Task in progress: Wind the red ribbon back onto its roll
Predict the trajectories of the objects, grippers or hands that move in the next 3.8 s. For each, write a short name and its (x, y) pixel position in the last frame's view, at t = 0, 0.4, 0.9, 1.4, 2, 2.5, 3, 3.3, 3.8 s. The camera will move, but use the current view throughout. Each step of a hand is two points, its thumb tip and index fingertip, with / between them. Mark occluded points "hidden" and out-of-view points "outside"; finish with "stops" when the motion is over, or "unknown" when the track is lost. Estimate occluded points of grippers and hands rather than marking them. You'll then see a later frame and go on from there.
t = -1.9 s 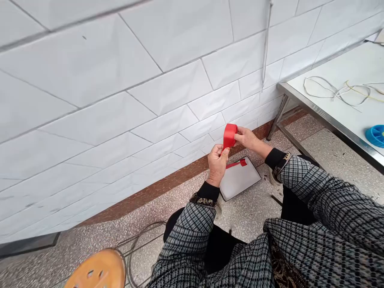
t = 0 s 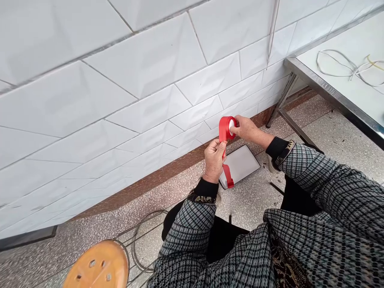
left hand: (227, 140)/(225, 145) (229, 140)/(229, 148) (229, 140)/(224, 142) (232, 144)/(225, 134) (231, 145)/(225, 137) (225, 139)/(225, 142) (228, 139)/(224, 144) (232, 141)/(224, 134) (232, 145)/(226, 133)
right hand: (230, 129)/(232, 125) (221, 131)/(225, 133) (221, 130)/(223, 133) (221, 132)/(224, 138) (229, 135)/(228, 132) (230, 124)/(230, 124) (226, 125)/(226, 130) (223, 125)/(223, 133) (221, 128)/(223, 137)

